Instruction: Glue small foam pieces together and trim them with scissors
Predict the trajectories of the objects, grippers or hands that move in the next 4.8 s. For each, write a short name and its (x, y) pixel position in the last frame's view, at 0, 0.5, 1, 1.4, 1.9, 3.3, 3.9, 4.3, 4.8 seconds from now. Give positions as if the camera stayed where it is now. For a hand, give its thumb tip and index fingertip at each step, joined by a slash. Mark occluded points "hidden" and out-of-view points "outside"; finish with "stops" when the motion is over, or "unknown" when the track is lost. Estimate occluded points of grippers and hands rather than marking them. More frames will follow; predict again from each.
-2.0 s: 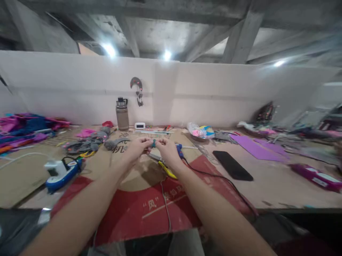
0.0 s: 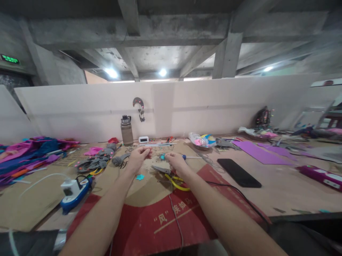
teal foam ornament on grey yarn: (162, 157) (162, 157) (162, 157) (162, 157) (162, 158) (158, 159) (158, 159) (155, 155) (151, 153)
left hand: (151, 149)/(151, 149) (152, 151)/(149, 151) (153, 149)/(154, 153) (153, 152)/(154, 151) (152, 151)/(149, 151) (155, 150)/(157, 156) (158, 159)/(158, 159) (156, 153)/(154, 153) (152, 151)/(150, 150)
right hand: (164, 155)/(167, 157) (164, 155)/(167, 158) (165, 155)/(167, 157) (164, 155)/(167, 157) (164, 156)/(166, 158) (161, 158)/(162, 159) (160, 158)/(161, 160) (161, 153)/(159, 155) (180, 165)/(182, 163)

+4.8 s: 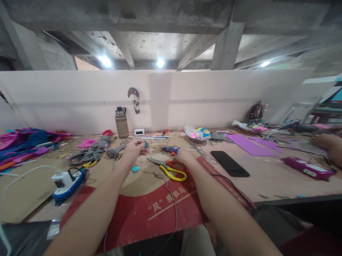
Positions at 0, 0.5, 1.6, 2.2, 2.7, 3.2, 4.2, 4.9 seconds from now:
teal foam ornament on grey yarn: (146, 145) (144, 144) (141, 143) (141, 143) (140, 143) (152, 150) (153, 149) (157, 149)
blue hot glue gun: (173, 151) (172, 134) (157, 140) (156, 140) (160, 137) (170, 150) (177, 151) (177, 151)
left hand: (147, 144)/(145, 143) (145, 142)/(144, 142) (143, 141)/(141, 142) (142, 142)/(141, 142) (141, 141)/(140, 142) (152, 150)/(152, 150) (154, 148)/(153, 148) (159, 151)/(157, 149)
right hand: (174, 157)/(176, 156) (169, 144)/(170, 137) (159, 149)/(157, 141) (159, 150)/(158, 141) (160, 147)/(160, 142) (173, 150)/(174, 151) (159, 148)/(158, 149) (160, 145)/(159, 151)

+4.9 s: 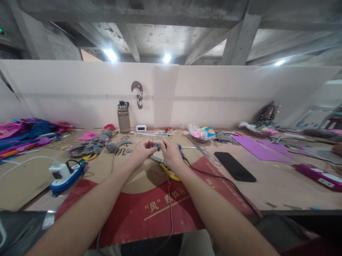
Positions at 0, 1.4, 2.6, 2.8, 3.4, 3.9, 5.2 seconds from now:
teal foam ornament on grey yarn: (157, 146) (157, 154) (154, 145) stops
right hand: (161, 142)/(160, 148) (155, 147)/(159, 153) (160, 145)/(160, 148) (160, 144)/(160, 148) (160, 143)/(161, 148) (160, 142)/(161, 149) (160, 146)/(160, 148)

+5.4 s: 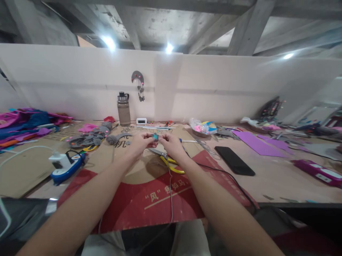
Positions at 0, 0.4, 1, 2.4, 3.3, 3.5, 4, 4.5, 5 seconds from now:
teal foam ornament on grey yarn: (156, 137) (156, 136) (154, 137) (154, 141) (158, 140) (156, 141) (150, 134) (143, 131) (141, 131)
blue hot glue gun: (181, 141) (181, 141) (181, 141) (181, 141) (181, 141) (181, 141) (181, 141) (181, 141) (171, 141)
left hand: (157, 139)/(156, 138) (159, 137)/(156, 137) (157, 138)/(153, 135) (156, 138)/(154, 140) (159, 138)/(158, 138) (158, 138)/(156, 140) (150, 132)/(149, 133) (142, 128)/(141, 129) (141, 129)/(140, 129)
right hand: (160, 138)/(161, 141) (159, 138)/(160, 140) (158, 139)/(158, 138) (157, 140)/(157, 146) (160, 138)/(161, 140) (158, 139)/(159, 141) (156, 139)/(155, 142) (160, 141)/(160, 147) (174, 145)/(174, 145)

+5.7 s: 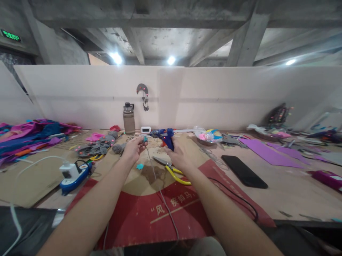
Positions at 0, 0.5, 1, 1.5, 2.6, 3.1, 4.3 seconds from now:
teal foam ornament on grey yarn: (145, 139) (146, 140) (146, 139) (146, 140) (142, 138) (151, 137) (160, 144)
blue hot glue gun: (165, 137) (162, 138) (162, 139) (161, 140) hidden (188, 153) (188, 153)
left hand: (144, 138)/(143, 138) (145, 138)/(145, 139) (144, 137)/(144, 138) (145, 137)/(144, 137) (142, 136)/(141, 137) (150, 138)/(150, 137) (160, 143)/(158, 145)

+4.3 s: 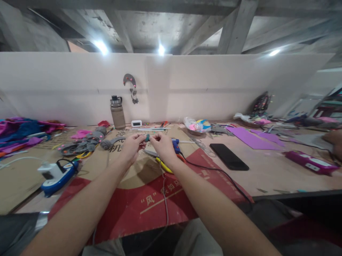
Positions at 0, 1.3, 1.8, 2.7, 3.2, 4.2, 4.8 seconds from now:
left hand: (148, 136)/(146, 139) (150, 138)/(150, 143) (147, 137)/(150, 140) (147, 139)/(148, 140) (149, 139)/(148, 143) (147, 140)/(147, 140) (140, 138)/(140, 140)

